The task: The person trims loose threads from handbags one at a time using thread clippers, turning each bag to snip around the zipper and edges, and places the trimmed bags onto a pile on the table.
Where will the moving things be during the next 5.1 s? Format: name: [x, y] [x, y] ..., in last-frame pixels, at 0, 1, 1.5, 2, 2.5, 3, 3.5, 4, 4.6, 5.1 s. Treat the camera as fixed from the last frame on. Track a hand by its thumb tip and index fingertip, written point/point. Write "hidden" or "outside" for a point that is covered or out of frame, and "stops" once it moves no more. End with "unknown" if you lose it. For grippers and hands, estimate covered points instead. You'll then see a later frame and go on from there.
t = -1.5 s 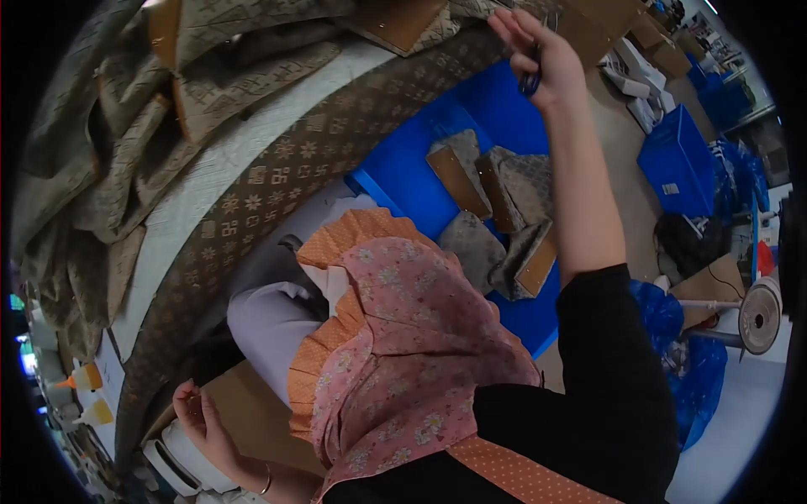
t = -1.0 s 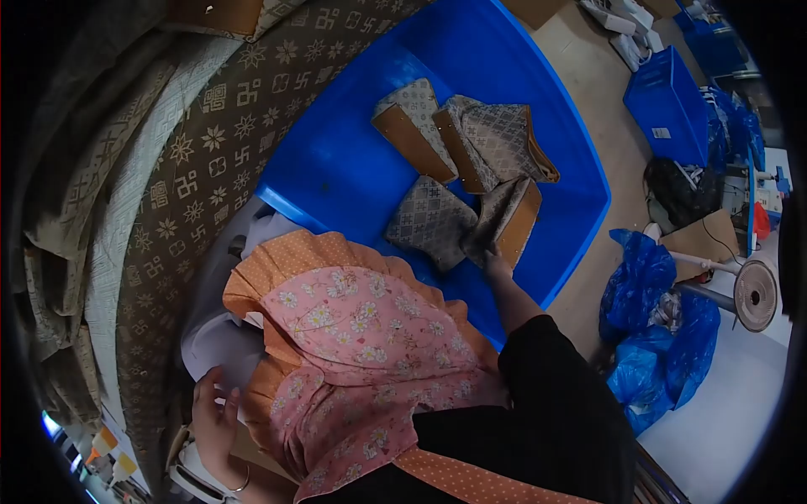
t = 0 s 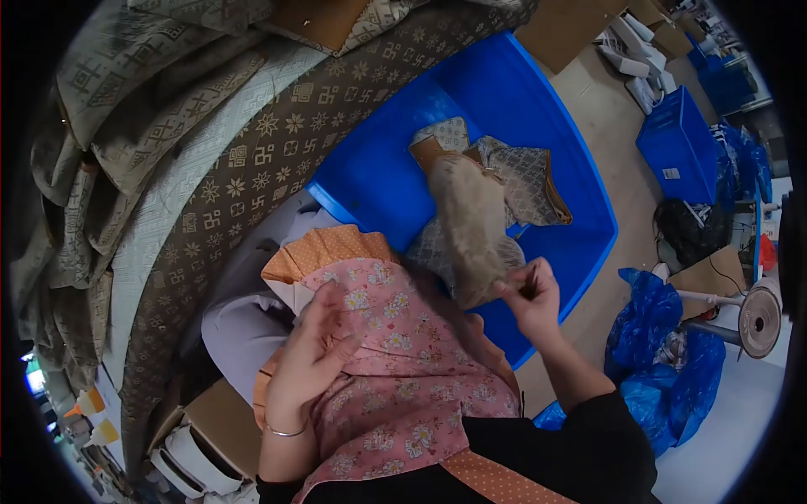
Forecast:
dark-handled thread clippers: [528, 285] [308, 376] [305, 385] [288, 384] [287, 390] [293, 394] [295, 394] [290, 403] [294, 412] [322, 408]
beige patterned handbag with tan trim: [472, 229] [251, 400] [243, 390] [239, 386] [237, 387] [233, 389] [241, 399] [238, 409] [239, 415] [249, 399]
left hand: [354, 340]/[334, 288] [220, 491]/[186, 464] [253, 422]/[235, 402] [249, 408]/[248, 400] [251, 412]/[250, 401] [237, 419]/[217, 397] [243, 409]/[238, 403] [250, 419]/[248, 419] [263, 433]/[259, 435] [228, 401]/[235, 385]
right hand: [497, 286]/[515, 286] [294, 396]/[285, 374] [310, 402]/[290, 380] [288, 402]/[268, 375] [287, 404]/[269, 387] [292, 411]/[272, 389] [297, 414]/[275, 396] [296, 423]/[279, 413] [300, 436]/[285, 424] [340, 434]/[310, 407]

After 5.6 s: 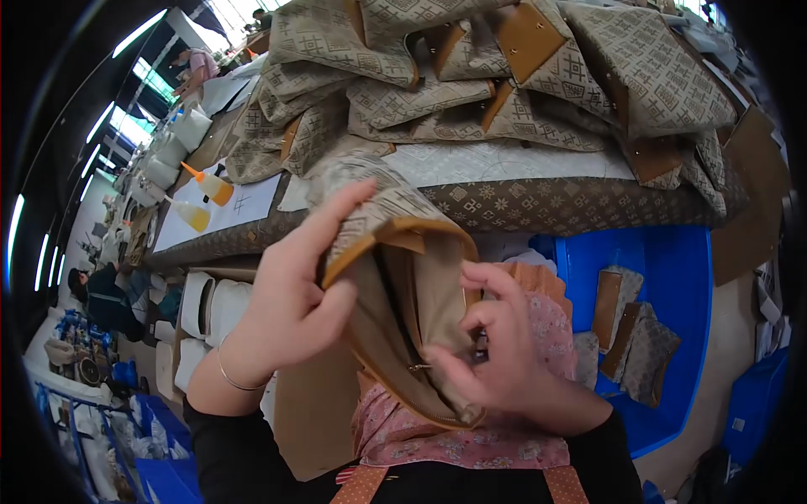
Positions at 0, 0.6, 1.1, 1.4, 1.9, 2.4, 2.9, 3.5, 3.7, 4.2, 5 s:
dark-handled thread clippers: [479, 343] [474, 270] [439, 279] [430, 303] [430, 297] [431, 297] [426, 298] [432, 305] [432, 301] [423, 303] [436, 302]
beige patterned handbag with tan trim: [397, 290] [437, 316] [418, 315] [415, 312] [417, 310] [416, 313] [416, 311] [425, 311] stops
left hand: [333, 277]/[366, 192] [361, 312]/[397, 293] [376, 314]/[393, 266] [381, 315]/[389, 266] [382, 319]/[399, 275] [378, 326]/[406, 282] [397, 287]/[411, 266] [398, 294]/[400, 284] [400, 293]/[401, 285] [399, 306]/[402, 297] [399, 294]/[400, 279]
right hand: [451, 344]/[468, 321] [486, 263]/[463, 254] [419, 283]/[420, 268] [412, 317]/[423, 288] [423, 306]/[434, 293] [422, 304]/[432, 291] [417, 308]/[427, 289] [420, 316]/[427, 293] [420, 309]/[431, 289] [415, 313]/[424, 296] [420, 308]/[430, 292]

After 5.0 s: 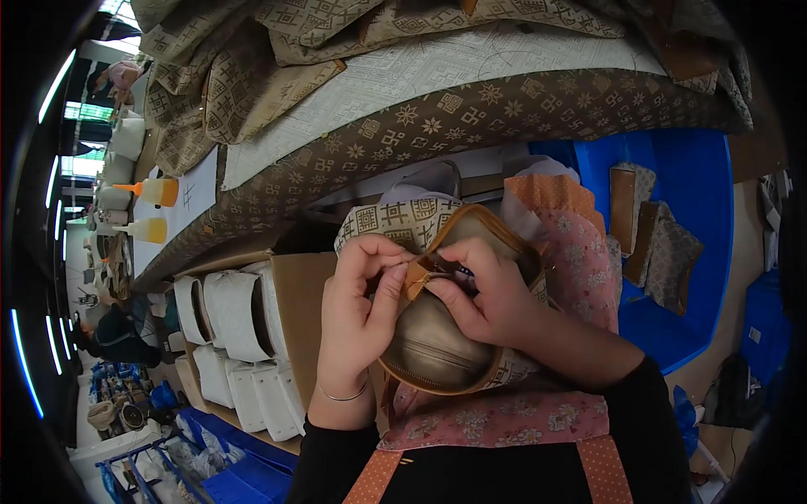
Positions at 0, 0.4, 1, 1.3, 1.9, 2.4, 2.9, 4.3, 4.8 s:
dark-handled thread clippers: [455, 272] [447, 274] [438, 274] [441, 270] [438, 278] [530, 299] hidden hidden hidden
beige patterned handbag with tan trim: [441, 296] [440, 295] [440, 293] [440, 292] [438, 294] [440, 288] [459, 282] [543, 166] [578, 158]
left hand: [401, 271]/[396, 250] [390, 279]/[395, 311] [393, 284]/[396, 309] [394, 283]/[398, 309] [394, 285]/[389, 317] [373, 292]/[378, 307] [359, 293]/[357, 308] [370, 174]/[331, 138] [628, 147]/[600, 107]
right hand: [436, 286]/[444, 259] [436, 292]/[443, 262] [437, 287]/[448, 259] [436, 285]/[446, 258] [436, 289]/[439, 269] [489, 305]/[520, 271] [540, 359]/[575, 289] [612, 256]/[616, 254] [623, 251]/[621, 252]

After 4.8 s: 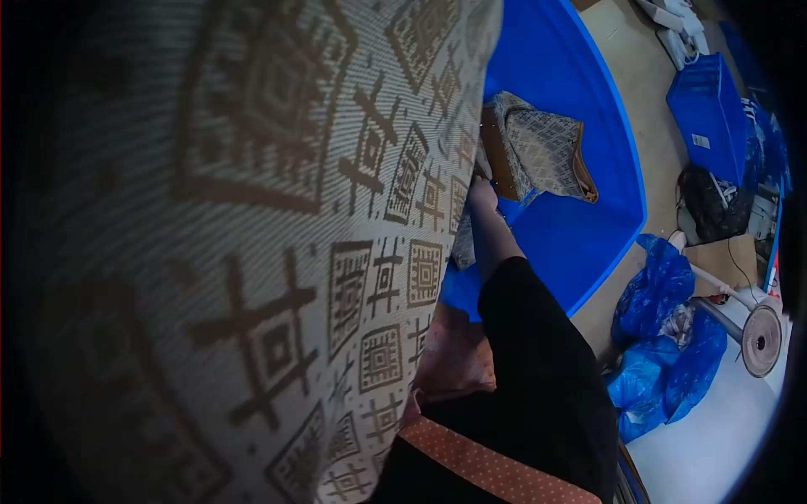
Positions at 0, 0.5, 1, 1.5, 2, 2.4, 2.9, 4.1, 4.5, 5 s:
dark-handled thread clippers: hidden hidden [423, 260] hidden hidden hidden hidden [580, 423] [444, 475] [280, 483]
beige patterned handbag with tan trim: [277, 239] [108, 141] [108, 141] [108, 141] [108, 141] hidden hidden hidden hidden hidden
beige patterned handbag with tan trim: hidden [451, 153] [429, 131] [470, 121] hidden hidden hidden hidden hidden hidden
beige patterned handbag with tan trim: [464, 239] [464, 239] [464, 239] [464, 239] [464, 239] [464, 239] [464, 239] [406, 418] [259, 474] [236, 483]
left hand: [235, 323]/[185, 285] [452, 311]/[442, 248] [437, 273]/[434, 252] [411, 233]/[416, 224] [409, 238]/[413, 231] [413, 237]/[415, 231] [420, 244]/[423, 234] outside outside [229, 500]/[234, 493]
right hand: [474, 182]/[474, 180] [466, 192]/[473, 192] [458, 156]/[469, 146] [529, 130]/[533, 118] unknown

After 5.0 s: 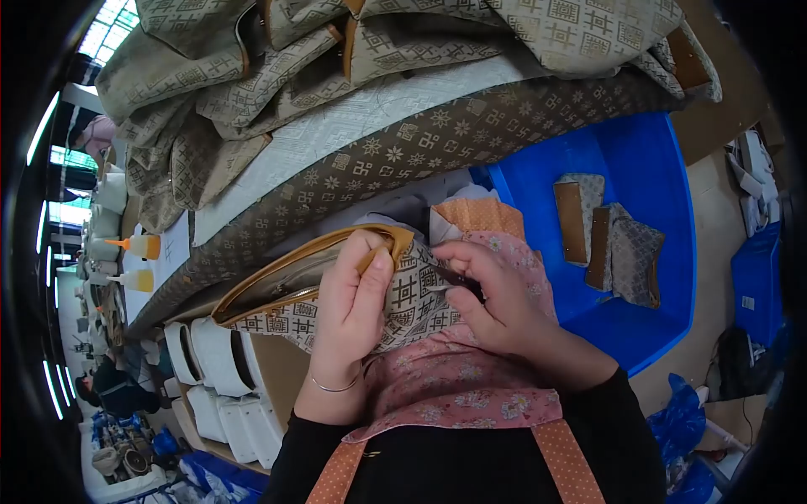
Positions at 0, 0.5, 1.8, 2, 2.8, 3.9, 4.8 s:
dark-handled thread clippers: [454, 280] [421, 257] [428, 255] [428, 258] [441, 286] [495, 266] [428, 219]
beige patterned handbag with tan trim: [340, 292] [330, 289] [337, 282] [336, 284] [334, 280] [340, 263] [344, 340]
left hand: [384, 257]/[391, 260] [380, 256]/[388, 264] [388, 231]/[389, 234] [397, 232]/[390, 245] [391, 247]/[394, 254] [463, 262]/[468, 257] [284, 297]/[307, 219]
right hand: [443, 296]/[438, 258] [411, 276]/[422, 245] [418, 268]/[417, 253] [419, 272]/[417, 259] [436, 300]/[430, 290] [511, 278]/[505, 262] [319, 325]/[333, 243]

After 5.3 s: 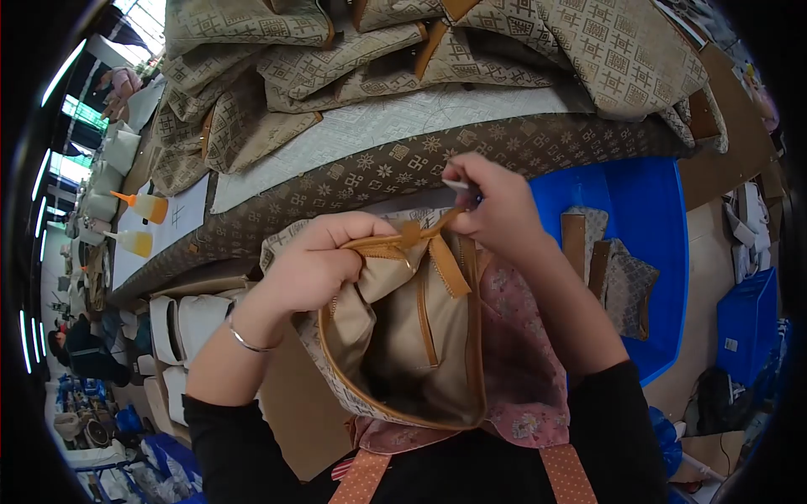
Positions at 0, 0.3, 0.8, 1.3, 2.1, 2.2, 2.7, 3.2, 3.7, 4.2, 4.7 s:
dark-handled thread clippers: [464, 192] [448, 209] [415, 244] [420, 252] [425, 256] [421, 255] [423, 257] [424, 265] [435, 260] [460, 244] [505, 315]
beige patterned handbag with tan trim: [397, 321] [385, 309] [376, 308] [383, 316] [388, 320] [388, 320] [390, 324] [390, 323] [387, 321] [383, 319] [386, 304]
left hand: [352, 270]/[398, 241] [344, 251]/[364, 210] [354, 261]/[371, 209] [355, 272]/[370, 219] [368, 279]/[384, 233] [371, 279]/[384, 234] [376, 285]/[381, 241] [375, 280]/[384, 238] [375, 277]/[390, 238] [347, 234]/[366, 230] [443, 349]/[434, 341]
right hand: [444, 215]/[452, 171] [438, 241]/[459, 196] [397, 261]/[411, 229] [408, 265]/[424, 242] [407, 267]/[425, 243] [406, 266]/[422, 241] [411, 265]/[421, 244] [411, 276]/[427, 244] [416, 273]/[422, 248] [433, 258]/[463, 219] [491, 338]/[485, 296]

